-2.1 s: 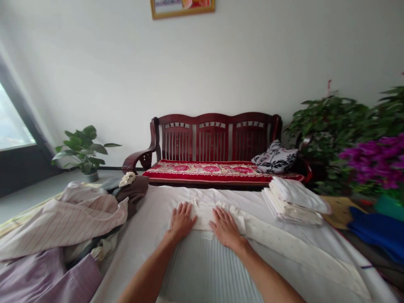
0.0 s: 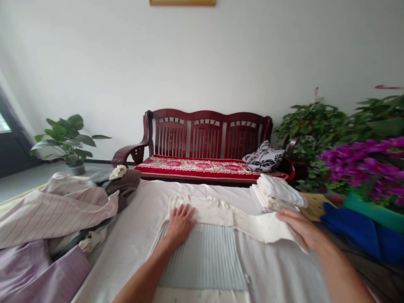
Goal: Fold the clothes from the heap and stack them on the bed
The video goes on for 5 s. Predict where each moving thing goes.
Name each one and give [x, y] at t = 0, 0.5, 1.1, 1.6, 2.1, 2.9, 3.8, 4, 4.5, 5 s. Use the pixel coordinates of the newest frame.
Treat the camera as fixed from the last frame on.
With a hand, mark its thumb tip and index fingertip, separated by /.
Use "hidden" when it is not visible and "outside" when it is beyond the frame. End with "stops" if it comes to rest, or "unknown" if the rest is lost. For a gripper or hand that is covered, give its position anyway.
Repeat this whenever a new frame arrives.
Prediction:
cream top with light blue ribbed panel: [203, 251] [203, 248] [201, 247] [198, 248] [199, 247] [200, 247] [199, 253] [200, 249] [199, 246] [197, 257]
left hand: [194, 220]/[194, 209] [188, 216]/[191, 207] [184, 205]/[182, 201] [175, 201]/[176, 204] [172, 205]/[175, 203] [191, 219]/[189, 203] [191, 221]/[193, 219] [189, 225]/[190, 221] [193, 216]/[192, 204] [170, 221]/[170, 208]
right hand: [275, 214]/[276, 217] [223, 189]/[221, 191] [232, 223]/[233, 206] [233, 222]/[228, 222] [235, 228]/[225, 227] [216, 214]/[218, 203] [200, 215]/[196, 209] [200, 215]/[197, 206] [205, 214]/[205, 203] [228, 212]/[228, 204]

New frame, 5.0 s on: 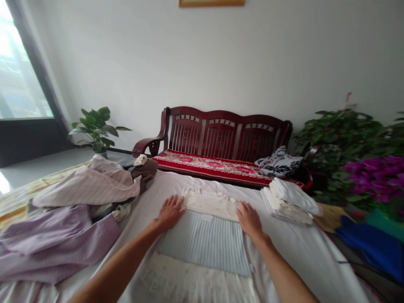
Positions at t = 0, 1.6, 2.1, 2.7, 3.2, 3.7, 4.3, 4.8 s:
cream top with light blue ribbed panel: [205, 244] [204, 239] [204, 240] [205, 254] [205, 257] [206, 256] [211, 232] [210, 221]
right hand: [237, 210]/[237, 202] [234, 205]/[236, 205] [239, 208]/[238, 205] [248, 243]/[246, 241] [253, 260]/[241, 262] [239, 226]/[240, 223] [237, 202]/[238, 201] [216, 215]/[212, 203]

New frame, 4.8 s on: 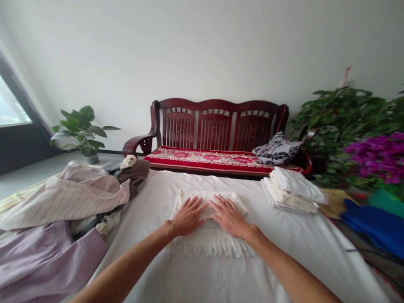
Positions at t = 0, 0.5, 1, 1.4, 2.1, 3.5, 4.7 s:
cream top with light blue ribbed panel: [209, 221] [210, 223] [210, 224] [211, 218] [208, 204] [209, 205] [213, 221]
left hand: [204, 220]/[208, 204] [184, 250]/[194, 230] [163, 240]/[176, 240] [167, 219]/[176, 217] [178, 196]/[179, 189] [188, 206]/[192, 188] [179, 214]/[192, 212]
right hand: [215, 214]/[210, 201] [235, 231]/[228, 224] [265, 247]/[244, 242] [259, 228]/[242, 222] [243, 199]/[239, 191] unknown

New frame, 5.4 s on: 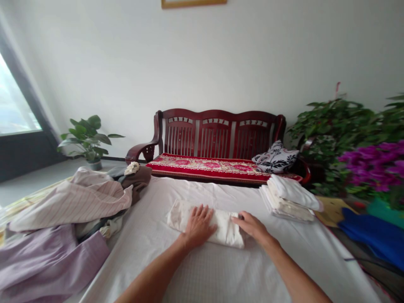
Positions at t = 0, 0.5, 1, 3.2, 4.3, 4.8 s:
cream top with light blue ribbed panel: [208, 225] [209, 223] [201, 216] [187, 217] [198, 223] [196, 223]
left hand: [215, 225]/[213, 210] [203, 207]/[203, 200] unknown
right hand: [233, 217]/[237, 220] [232, 210]/[233, 211] [210, 193]/[213, 197] [198, 209]/[200, 203] [216, 240]/[207, 231] [204, 224]/[197, 219]

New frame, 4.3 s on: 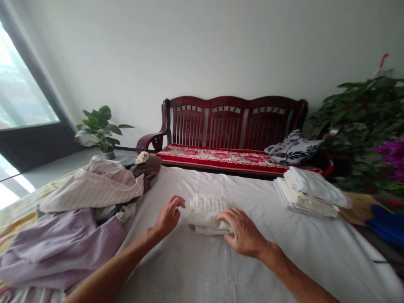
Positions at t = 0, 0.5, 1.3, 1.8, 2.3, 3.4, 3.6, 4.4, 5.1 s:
cream top with light blue ribbed panel: [210, 215] [207, 214] [216, 219] [216, 216] [216, 216] [216, 216] [216, 216] [213, 212] [230, 220]
left hand: [175, 214]/[184, 209] [193, 246]/[206, 236] [214, 213]/[216, 201] [210, 216]/[213, 204] [210, 213]/[213, 204] [210, 217]/[213, 204] [211, 217]/[213, 204] [212, 227]/[220, 220] [225, 209]/[221, 204]
right hand: [228, 232]/[218, 222] [216, 215]/[209, 210] [217, 214]/[215, 200] [230, 226]/[227, 220] [235, 230]/[228, 223] [237, 233]/[226, 227] [235, 234]/[223, 234] [234, 220]/[234, 213] [248, 215]/[231, 213]

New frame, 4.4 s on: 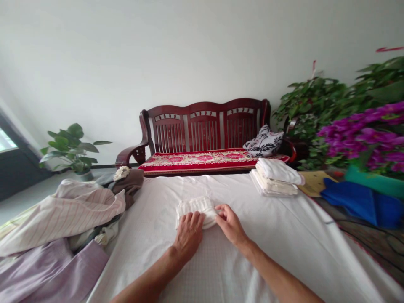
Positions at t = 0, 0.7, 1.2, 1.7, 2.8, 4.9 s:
cream top with light blue ribbed panel: [197, 212] [210, 215] [253, 192] [277, 166] [274, 164] [270, 167]
left hand: [197, 227]/[205, 218] [203, 206]/[203, 203] [203, 216]/[200, 207] [201, 223]/[200, 210] [200, 224]/[203, 213] [202, 225]/[209, 223]
right hand: [215, 215]/[216, 209] [224, 208]/[212, 210] [261, 191]/[258, 185] [285, 160]/[281, 162] [275, 155]/[273, 151] [268, 158]/[265, 155]

